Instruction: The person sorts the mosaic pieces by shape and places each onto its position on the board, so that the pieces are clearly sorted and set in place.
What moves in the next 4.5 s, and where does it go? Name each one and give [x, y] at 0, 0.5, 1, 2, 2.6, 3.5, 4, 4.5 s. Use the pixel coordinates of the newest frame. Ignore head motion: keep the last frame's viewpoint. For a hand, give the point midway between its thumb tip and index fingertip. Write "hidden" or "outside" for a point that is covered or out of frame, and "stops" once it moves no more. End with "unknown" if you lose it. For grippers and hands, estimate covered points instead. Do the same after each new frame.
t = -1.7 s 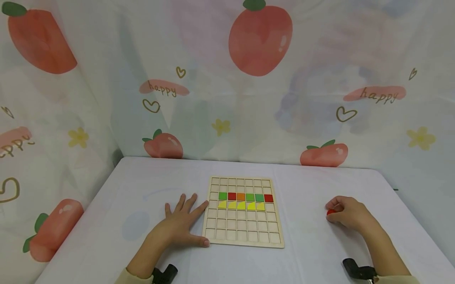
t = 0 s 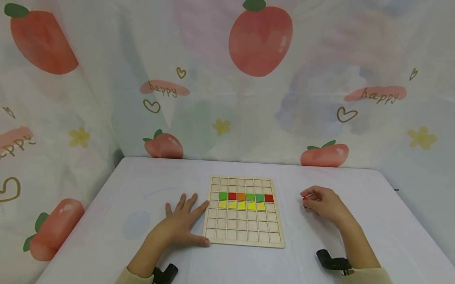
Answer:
red triangular mosaic piece: [305, 198] [296, 195] [289, 196] [276, 204] [274, 207] [272, 208] [271, 208] hidden
right hand: [309, 199] [301, 195] [293, 195] [283, 200] [282, 203] [281, 205] [281, 208] unknown

